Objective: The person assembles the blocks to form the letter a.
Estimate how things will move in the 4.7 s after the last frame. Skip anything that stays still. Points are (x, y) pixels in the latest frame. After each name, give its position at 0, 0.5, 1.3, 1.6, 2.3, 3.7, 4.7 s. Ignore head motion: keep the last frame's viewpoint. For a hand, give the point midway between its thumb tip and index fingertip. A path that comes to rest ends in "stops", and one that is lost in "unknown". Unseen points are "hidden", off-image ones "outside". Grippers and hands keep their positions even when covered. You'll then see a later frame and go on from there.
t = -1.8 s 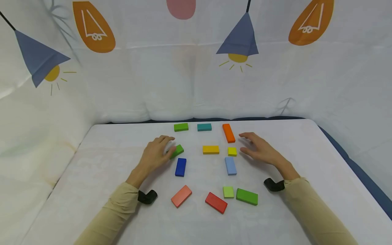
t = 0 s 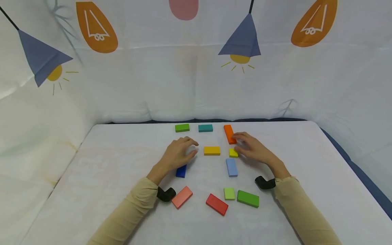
left hand: (197, 150) (204, 152) (210, 152) (211, 151) (210, 154) stops

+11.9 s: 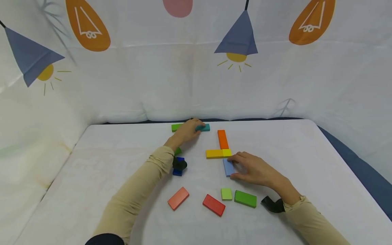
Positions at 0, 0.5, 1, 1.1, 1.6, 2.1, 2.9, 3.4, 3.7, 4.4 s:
teal block: (203, 128) (203, 129) (204, 130) (204, 131) (206, 132) (207, 133) (208, 134) stops
left hand: (203, 129) (202, 129) (203, 131) (203, 132) (205, 134) (206, 134) (208, 135) (209, 136) stops

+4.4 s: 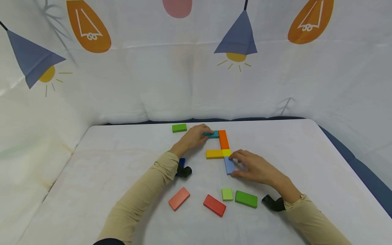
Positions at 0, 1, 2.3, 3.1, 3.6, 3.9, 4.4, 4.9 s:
left hand: (211, 136) (212, 136) (204, 131) (183, 127) (180, 131) stops

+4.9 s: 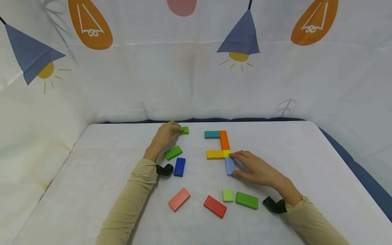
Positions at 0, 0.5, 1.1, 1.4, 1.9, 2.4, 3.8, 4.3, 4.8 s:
green rectangular block: (182, 131) (183, 131) (187, 133) (190, 134) (193, 136) (196, 137) (198, 136) stops
left hand: (180, 132) (182, 133) (186, 135) (189, 135) (193, 137) (195, 138) stops

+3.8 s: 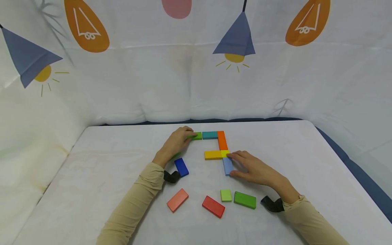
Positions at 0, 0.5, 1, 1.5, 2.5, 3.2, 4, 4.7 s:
left hand: (194, 138) (194, 137) (194, 138) (195, 137) (186, 139) (173, 152) (173, 152) (177, 150)

